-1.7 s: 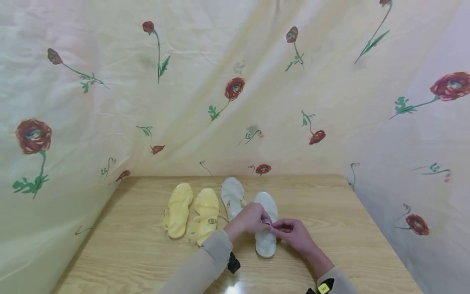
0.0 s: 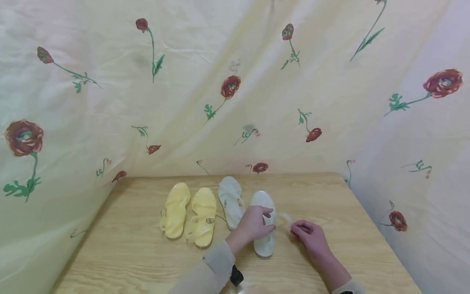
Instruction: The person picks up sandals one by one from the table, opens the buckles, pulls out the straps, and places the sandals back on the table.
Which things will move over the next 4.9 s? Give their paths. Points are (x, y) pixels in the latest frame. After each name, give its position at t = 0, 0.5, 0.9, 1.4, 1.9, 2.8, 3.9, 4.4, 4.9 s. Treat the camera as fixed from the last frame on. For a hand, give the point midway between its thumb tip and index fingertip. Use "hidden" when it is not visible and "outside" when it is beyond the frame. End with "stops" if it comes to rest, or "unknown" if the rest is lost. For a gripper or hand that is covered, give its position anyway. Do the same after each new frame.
left hand: (282, 219) (275, 228) (275, 227) (275, 224) (278, 225) (279, 225) stops
right hand: (299, 227) (315, 236) (281, 225) stops

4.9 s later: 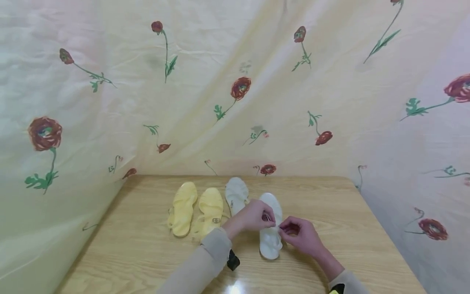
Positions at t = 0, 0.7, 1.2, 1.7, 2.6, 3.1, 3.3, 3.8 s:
right hand: (285, 231) (287, 232) (288, 233) (290, 234) (288, 233) (290, 234) (290, 233) (297, 231)

